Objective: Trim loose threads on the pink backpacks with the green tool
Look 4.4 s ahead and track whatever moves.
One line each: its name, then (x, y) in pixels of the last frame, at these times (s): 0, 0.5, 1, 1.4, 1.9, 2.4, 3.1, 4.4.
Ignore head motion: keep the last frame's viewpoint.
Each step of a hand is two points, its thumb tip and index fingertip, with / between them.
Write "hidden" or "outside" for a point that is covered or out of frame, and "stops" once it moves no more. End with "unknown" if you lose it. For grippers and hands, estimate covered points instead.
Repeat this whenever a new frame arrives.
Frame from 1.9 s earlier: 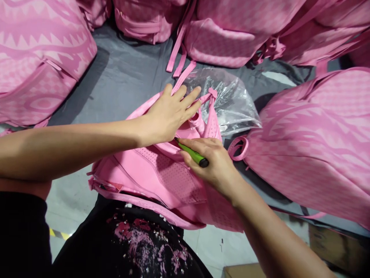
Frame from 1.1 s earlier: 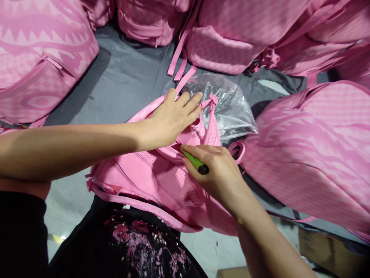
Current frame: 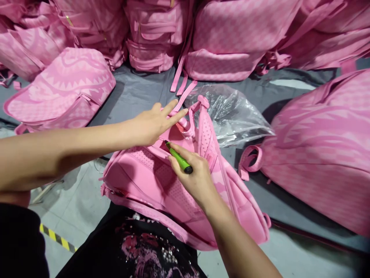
green thread-trimming tool: (180, 159) (177, 157) (173, 154) (177, 156) (171, 152) (230, 135) hidden (256, 138)
pink backpack: (179, 184) (176, 182) (171, 181) (171, 181) (166, 180) (168, 176) (169, 180) (157, 197)
left hand: (157, 132)/(187, 109) (155, 129)/(186, 110) (156, 128)/(186, 110) (157, 128)/(185, 110) (155, 130)/(184, 111) (155, 128)/(185, 111) (158, 129)/(185, 110) (159, 130)/(166, 127)
right hand: (171, 157)/(168, 144) (167, 152)/(164, 142) (163, 149)/(161, 142) (165, 150)/(165, 143) (162, 148)/(158, 145) (222, 133)/(228, 132) (221, 142)/(217, 143) (208, 121)/(213, 131)

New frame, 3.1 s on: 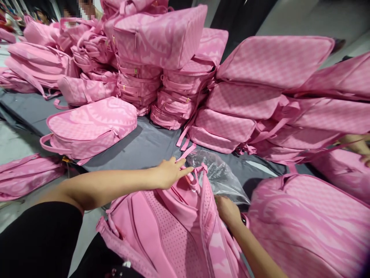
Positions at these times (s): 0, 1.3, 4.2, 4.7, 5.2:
green thread-trimming tool: hidden (247, 211) hidden hidden (205, 231)
pink backpack: (173, 230) (178, 243) outside (308, 228) (308, 228)
pink backpack: (91, 127) (91, 127) (91, 127) (92, 127) (123, 170)
left hand: (170, 176)/(193, 168) (186, 185)/(188, 183) outside (110, 142)/(105, 140) (77, 131)/(88, 139)
right hand: (214, 202)/(211, 202) (219, 190)/(219, 197) unknown

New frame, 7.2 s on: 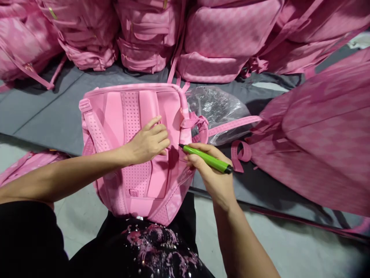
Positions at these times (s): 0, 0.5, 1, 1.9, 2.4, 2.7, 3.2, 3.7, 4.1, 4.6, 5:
green thread-trimming tool: (207, 158) (194, 155) (193, 153) (180, 214) (214, 212) (206, 203) (206, 180) (201, 172) (197, 170) stops
pink backpack: (138, 151) (131, 143) (131, 140) hidden outside outside (191, 211) (179, 189) (170, 182) (165, 179) (169, 179)
left hand: (170, 148)/(163, 142) (170, 143)/(165, 144) (170, 143)/(167, 143) (144, 162)/(132, 161) (168, 178)/(163, 175) (175, 153)/(202, 118) (174, 153)/(204, 122) (179, 145)/(195, 117) (178, 142)/(194, 118) (177, 141)/(194, 118) (173, 146)/(195, 118)
right hand: (189, 153)/(189, 145) (177, 149)/(180, 147) (176, 149)/(179, 148) (163, 185)/(152, 181) (206, 194)/(192, 188) (186, 189)/(180, 182) (195, 177)/(189, 168) (190, 168)/(184, 161) (185, 165)/(180, 159) (184, 165)/(178, 160) (187, 166)/(181, 160)

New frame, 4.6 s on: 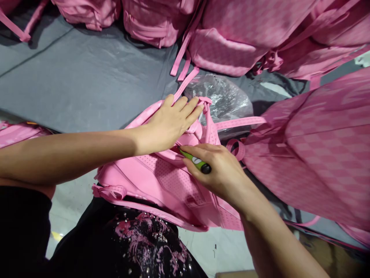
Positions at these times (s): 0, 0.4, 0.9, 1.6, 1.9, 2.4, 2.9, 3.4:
green thread-trimming tool: (196, 161) (196, 161) (182, 157) (185, 156) (185, 156) (183, 155) (177, 152) (172, 150)
pink backpack: (168, 175) (168, 174) (179, 178) (178, 175) (179, 174) (183, 175) (183, 175) (178, 173)
left hand: (179, 131)/(203, 107) (173, 136)/(203, 108) (157, 131)/(196, 103) (163, 129)/(184, 96) (163, 127)/(182, 95) (152, 124)/(184, 97) (152, 125)/(181, 99) (151, 122)/(181, 98)
right hand: (183, 158)/(177, 151) (186, 159)/(180, 152) (176, 155)/(169, 143) (176, 153)/(170, 143) (173, 150)/(169, 141) (173, 150)/(167, 141) (166, 146)/(162, 136) (164, 145)/(160, 137)

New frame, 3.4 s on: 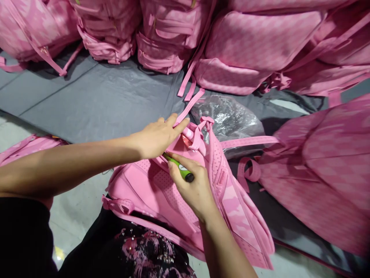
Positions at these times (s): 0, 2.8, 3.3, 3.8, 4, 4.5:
green thread-trimming tool: (180, 168) hidden hidden hidden (256, 147) (329, 238)
pink backpack: (186, 193) (177, 192) stops
clear plastic bag of tags: (230, 122) (217, 126) (233, 113) (221, 110) stops
black hang tag with pink logo: hidden hidden hidden hidden (242, 134) (225, 180)
left hand: (160, 140)/(188, 119) (220, 102)/(214, 99) (243, 78)/(238, 82) (229, 92)/(238, 81) (226, 90)/(228, 79) (198, 191)/(205, 193)
right hand: (172, 164)/(168, 154) (218, 135)/(214, 124) (213, 135)/(209, 124) (219, 140)/(209, 133) (244, 141)/(239, 135) (261, 197)/(235, 181)

